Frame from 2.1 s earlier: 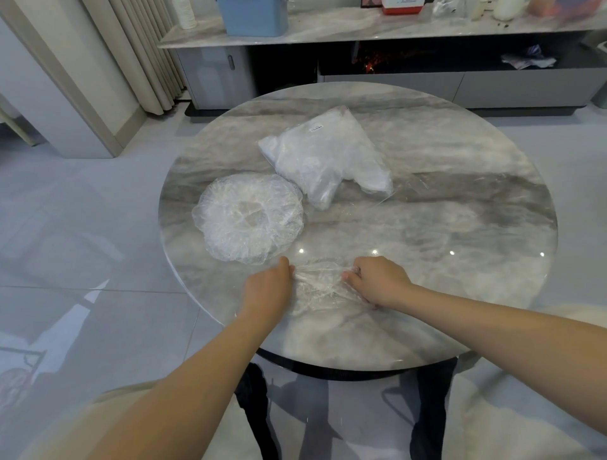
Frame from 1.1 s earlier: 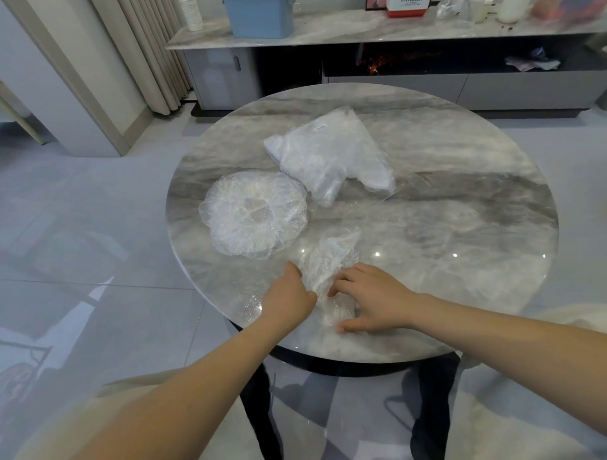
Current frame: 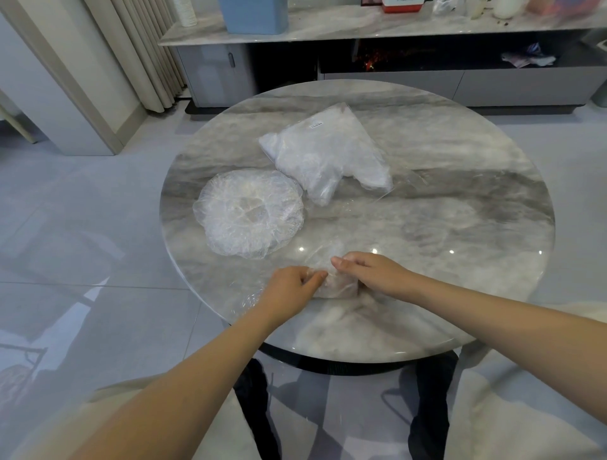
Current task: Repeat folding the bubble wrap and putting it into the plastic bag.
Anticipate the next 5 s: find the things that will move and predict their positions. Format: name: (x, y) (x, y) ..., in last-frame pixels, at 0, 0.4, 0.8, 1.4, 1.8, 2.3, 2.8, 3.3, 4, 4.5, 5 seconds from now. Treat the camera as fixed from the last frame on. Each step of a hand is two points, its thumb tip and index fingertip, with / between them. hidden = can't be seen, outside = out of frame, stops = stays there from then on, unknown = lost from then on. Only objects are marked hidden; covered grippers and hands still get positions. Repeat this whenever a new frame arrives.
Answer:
clear plastic wrap cover: (331, 273) (326, 280) (325, 284) (324, 279) (325, 274) (326, 281) (317, 282) (323, 225) (346, 186) (336, 175) (328, 150)
left hand: (325, 272)/(309, 294) (315, 272)/(304, 287) (302, 286)/(299, 269) (321, 305)/(328, 291) (315, 279)/(326, 280) (308, 275)/(306, 281) (298, 277)/(292, 279) (300, 229)/(291, 228) (333, 195)/(333, 183) (332, 217)/(327, 195) (327, 230)/(322, 213)
right hand: (330, 260)/(342, 279) (333, 279)/(353, 284) (329, 278)/(351, 287) (331, 274)/(338, 267) (336, 278)/(338, 276) (333, 274)/(342, 272) (334, 277)/(341, 271) (343, 214)/(350, 209) (365, 189)/(355, 186) (340, 189)/(332, 167) (321, 168)/(324, 153)

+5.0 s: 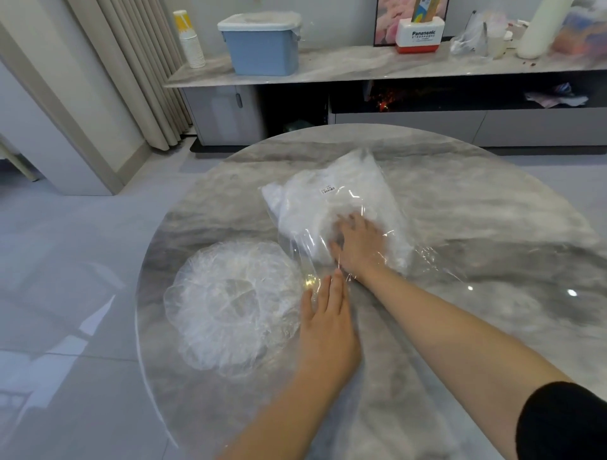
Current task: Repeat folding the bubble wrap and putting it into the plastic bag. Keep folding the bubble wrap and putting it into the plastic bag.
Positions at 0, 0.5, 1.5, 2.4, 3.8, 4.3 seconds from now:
clear plastic wrap cover: (343, 214) (356, 222) hidden hidden hidden hidden
clear plastic wrap cover: hidden hidden (244, 298) (317, 434) (358, 415) (363, 405)
clear plastic bag of folded wraps: (337, 213) (344, 215) (348, 226) stops
left hand: (344, 332)/(337, 300) (344, 334)/(334, 295) (261, 321)/(258, 313) outside/(348, 440) (296, 433)/(297, 421) outside/(349, 427)
right hand: (334, 237)/(338, 217) (344, 254)/(345, 224) (355, 392)/(341, 353) (366, 444)/(360, 433) (410, 402)/(389, 363) (415, 434)/(406, 415)

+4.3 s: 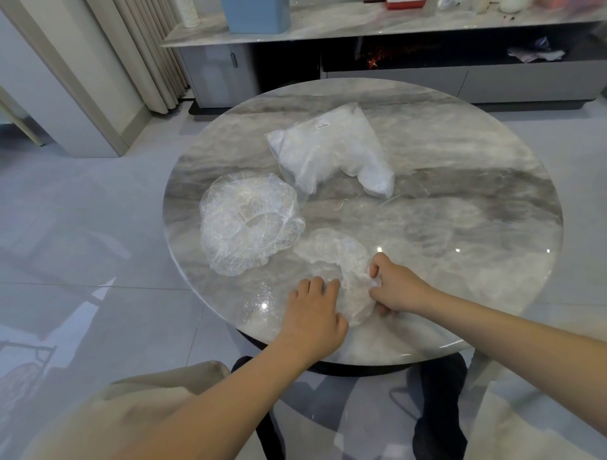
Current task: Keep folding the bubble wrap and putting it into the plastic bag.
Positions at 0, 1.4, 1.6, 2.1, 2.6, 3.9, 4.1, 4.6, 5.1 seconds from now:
clear plastic wrap cover: (341, 270) (331, 291) (332, 286) (329, 285) (335, 285) (327, 288) (328, 287) (324, 288) (338, 260)
left hand: (338, 310)/(331, 287) (308, 271)/(302, 273) (312, 276)/(308, 262) (336, 316)/(325, 305) (316, 281)/(315, 300) (330, 304)/(318, 261) (331, 301)/(318, 261) (314, 281)/(310, 266) (325, 245)/(326, 240)
right hand: (377, 288)/(372, 276) (348, 276)/(371, 287) (343, 272)/(373, 288) (343, 295)/(334, 280) (344, 282)/(363, 289) (334, 297)/(327, 260) (340, 295)/(328, 260) (328, 287)/(323, 266) (331, 253)/(331, 250)

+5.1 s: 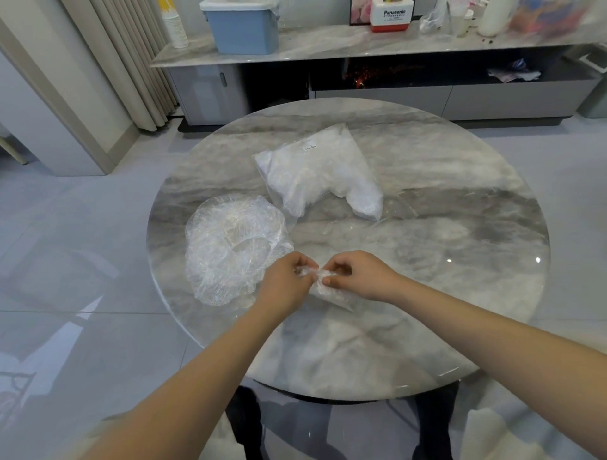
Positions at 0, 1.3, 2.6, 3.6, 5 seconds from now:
clear plastic wrap cover: (327, 287) (335, 227) (312, 183) hidden hidden
clear plastic wrap cover: hidden hidden hidden (236, 245) (315, 303)
clear plastic bag of folded wraps: (321, 172) (316, 172) (297, 166) (301, 172) (301, 172)
left hand: (314, 272)/(315, 267) (307, 223)/(295, 204) (292, 199)/(288, 205) (262, 274)/(243, 250) (283, 305)/(276, 325)
right hand: (320, 280)/(320, 276) (330, 216)/(336, 216) (305, 188)/(303, 181) (327, 257)/(317, 227) (340, 306)/(361, 313)

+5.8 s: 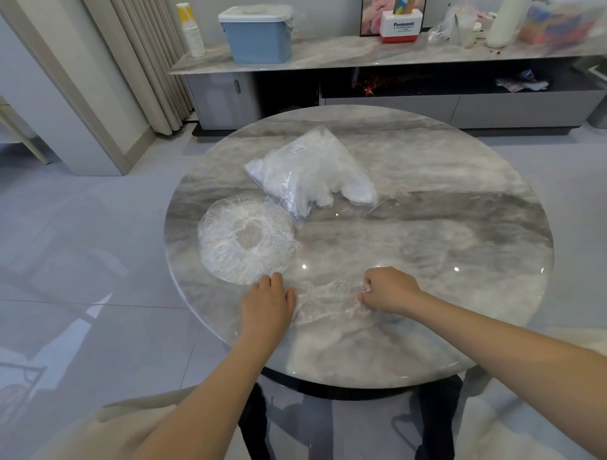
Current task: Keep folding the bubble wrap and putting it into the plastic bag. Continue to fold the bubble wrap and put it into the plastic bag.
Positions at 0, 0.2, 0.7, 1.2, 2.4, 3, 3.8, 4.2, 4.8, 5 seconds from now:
clear plastic wrap cover: (328, 300) (337, 299) (320, 304) (321, 301) (330, 316) (328, 316) (327, 315) (320, 309) (323, 293) (329, 273)
left hand: (291, 289)/(278, 286) (298, 305)/(299, 286) (347, 347)/(348, 301) (333, 324)/(322, 344) (328, 326)/(316, 294) (327, 322)/(311, 289) (313, 308)/(307, 329) (301, 297)/(302, 302) (307, 283)/(305, 285) (314, 258)/(314, 258)
right hand: (360, 291)/(369, 289) (369, 299)/(377, 305) (354, 309)/(362, 327) (349, 300)/(340, 310) (331, 306)/(356, 313) (331, 305)/(329, 291) (335, 312)/(337, 311) (324, 298)/(338, 300) (317, 288)/(315, 273) (315, 270)/(321, 271)

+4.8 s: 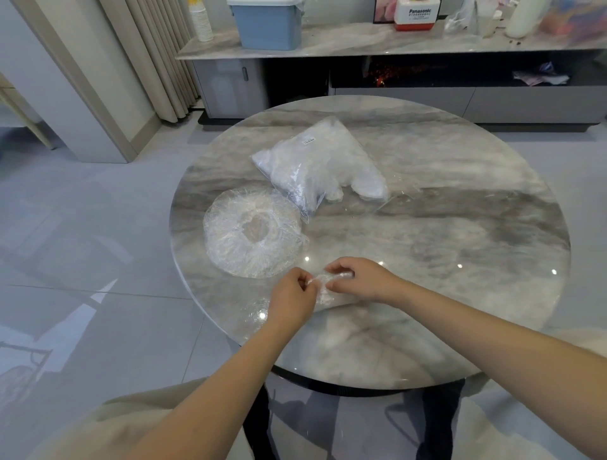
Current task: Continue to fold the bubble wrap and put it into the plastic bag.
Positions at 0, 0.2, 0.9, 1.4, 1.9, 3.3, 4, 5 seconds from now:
clear plastic wrap cover: (331, 289) (338, 269) (353, 205) (345, 178) hidden hidden hidden hidden
clear plastic wrap cover: hidden hidden hidden hidden hidden (279, 227) (312, 296) (326, 310)
left hand: (316, 278)/(313, 281) (324, 253)/(324, 254) (334, 194)/(319, 187) (318, 197)/(318, 196) (320, 202)/(319, 201) (282, 239)/(284, 234) (330, 317)/(329, 293) (300, 297)/(301, 317)
right hand: (325, 284)/(323, 269) (324, 266)/(330, 266) (354, 202)/(356, 204) (332, 177)/(335, 179) (340, 182)/(348, 176) (341, 273)/(338, 236) (357, 331)/(334, 306) (348, 307)/(374, 307)

